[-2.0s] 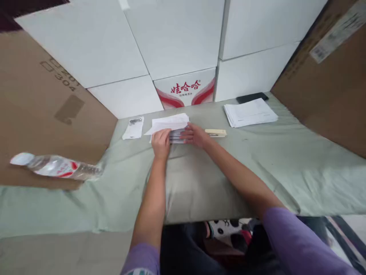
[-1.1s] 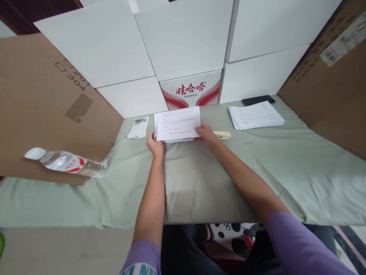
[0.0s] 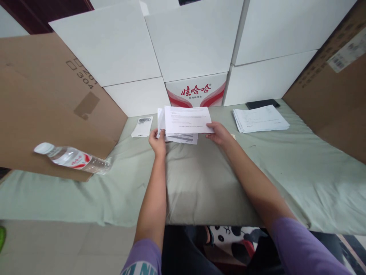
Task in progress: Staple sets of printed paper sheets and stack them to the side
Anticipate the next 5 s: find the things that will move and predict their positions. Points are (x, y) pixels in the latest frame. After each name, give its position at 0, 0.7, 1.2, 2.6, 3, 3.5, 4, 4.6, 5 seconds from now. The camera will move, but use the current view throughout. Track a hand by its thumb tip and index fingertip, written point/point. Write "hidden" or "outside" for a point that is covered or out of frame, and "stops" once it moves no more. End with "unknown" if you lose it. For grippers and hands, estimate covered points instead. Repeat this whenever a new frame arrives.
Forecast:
set of white sheets with printed text: (188, 121) (184, 123) (185, 126) (187, 128) (182, 129) (182, 126) (188, 125) (188, 127) (187, 131)
left hand: (162, 130)/(160, 130) (160, 126)/(158, 125) (160, 128)/(157, 128) (162, 134)/(162, 130) (170, 130)/(163, 125) (165, 127)/(163, 127) (169, 127)/(164, 127) (164, 125)/(165, 128) (164, 126)/(162, 126)
right hand: (206, 125)/(203, 122) (202, 126)/(200, 123) (202, 126)/(199, 125) (200, 125)/(198, 125) (195, 128)/(193, 131) (201, 125)/(195, 121) (205, 125)/(207, 112) (207, 121)/(206, 118) (205, 124)/(203, 121)

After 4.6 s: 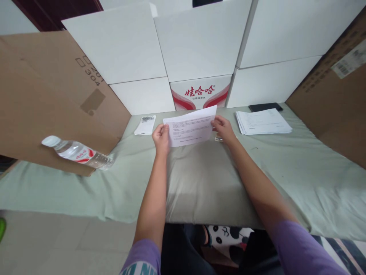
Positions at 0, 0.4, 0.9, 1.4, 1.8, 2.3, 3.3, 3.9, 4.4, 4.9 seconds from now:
set of white sheets with printed text: (191, 127) (190, 131) (197, 128) (221, 141) (222, 141) (220, 147) (216, 143) (197, 147) stops
cream stapler: (219, 139) (219, 139) (219, 139) (219, 139) (219, 139) (219, 139) hidden (227, 138) (225, 139) (225, 140)
left hand: (167, 124)/(168, 126) (167, 124)/(166, 125) (170, 125)/(169, 124) (192, 132)/(190, 131) (196, 135)/(193, 135) (205, 143)/(203, 139) (200, 143)/(201, 141) (182, 142)/(182, 145) stops
right hand: (210, 121)/(208, 119) (208, 124)/(206, 121) (221, 115)/(216, 118) (252, 130)/(242, 129) (252, 131)/(245, 127) (238, 142)/(235, 141) (234, 146)/(228, 144) (239, 137)/(234, 134) (233, 143)/(225, 136) (233, 142)/(225, 137)

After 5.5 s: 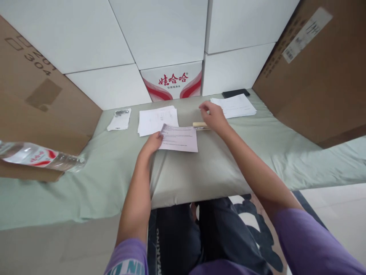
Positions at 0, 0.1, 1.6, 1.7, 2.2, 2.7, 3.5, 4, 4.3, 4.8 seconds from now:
set of white sheets with printed text: (179, 139) (179, 139) (183, 146) (182, 145) (171, 138) (166, 130) (167, 118) (248, 84) (238, 102) (234, 107)
left hand: (162, 135)/(166, 135) (162, 136)/(166, 135) (168, 148)/(170, 146) (167, 147)/(169, 147) (157, 141)/(158, 139) (153, 135)/(153, 132) (161, 129)/(159, 127) (168, 133)/(164, 138) stops
right hand: (204, 112)/(198, 109) (198, 111)/(194, 110) (197, 117)/(194, 114) (197, 116)/(194, 114) (195, 109)/(192, 111) (180, 118)/(181, 120) (190, 112)/(193, 117) (251, 101)/(259, 103) (254, 106)/(260, 105) (251, 107)/(253, 104)

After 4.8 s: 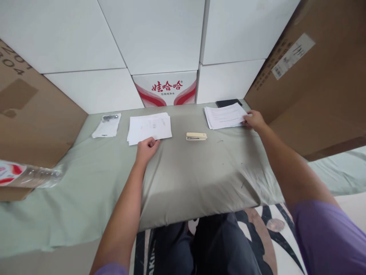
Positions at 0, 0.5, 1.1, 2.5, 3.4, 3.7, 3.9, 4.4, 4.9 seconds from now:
set of white sheets with printed form and dark marks: (150, 128) (150, 128) (142, 130) (143, 132) (143, 124) (140, 118) (140, 118) (137, 120) (159, 86)
left hand: (159, 141)/(154, 148) (141, 139)/(129, 139) (138, 137)/(130, 141) (129, 139)/(130, 136) (127, 134)/(126, 135) (129, 134)/(127, 136) (131, 134)/(129, 137) (134, 132)/(134, 140) (141, 138)/(131, 139)
right hand: (244, 117)/(246, 115) (186, 126)/(188, 122) (167, 135)/(169, 128) (169, 134)/(171, 128) (165, 132)/(166, 128) (165, 132)/(165, 132) (167, 132)/(166, 134) (173, 127)/(171, 129) (188, 106)/(184, 108)

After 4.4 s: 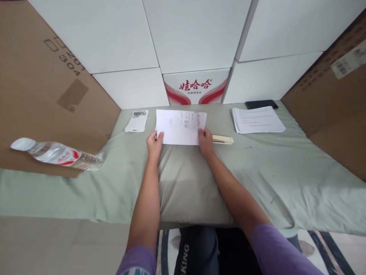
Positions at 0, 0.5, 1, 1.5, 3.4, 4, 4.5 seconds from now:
set of white sheets with printed form and dark marks: (181, 128) (204, 90) (204, 92) (195, 105) (172, 129) (183, 129) (195, 143)
left hand: (163, 132)/(161, 138) (166, 136)/(157, 137) (162, 135)/(159, 137) (160, 136)/(159, 139) (155, 134)/(152, 131) (162, 139)/(153, 127) (179, 141)/(176, 136)
right hand: (200, 128)/(197, 130) (220, 109)/(214, 110) (221, 109)/(215, 110) (210, 116)/(207, 120) (190, 131)/(189, 128) (204, 132)/(202, 124) (215, 146)/(212, 143)

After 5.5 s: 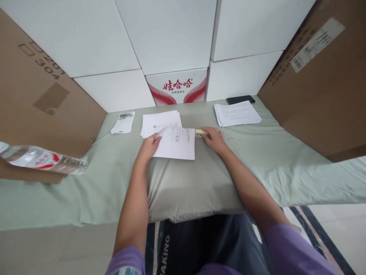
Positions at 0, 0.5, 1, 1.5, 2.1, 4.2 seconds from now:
left hand: (162, 138)/(162, 139) (167, 142)/(165, 143) (167, 143)/(165, 144) (162, 140)/(161, 139) (168, 138)/(168, 134) unknown
right hand: (205, 134)/(201, 128) (205, 136)/(201, 130) (207, 124)/(205, 122) (196, 132)/(198, 127) (204, 137)/(201, 128) (202, 122)/(200, 119)

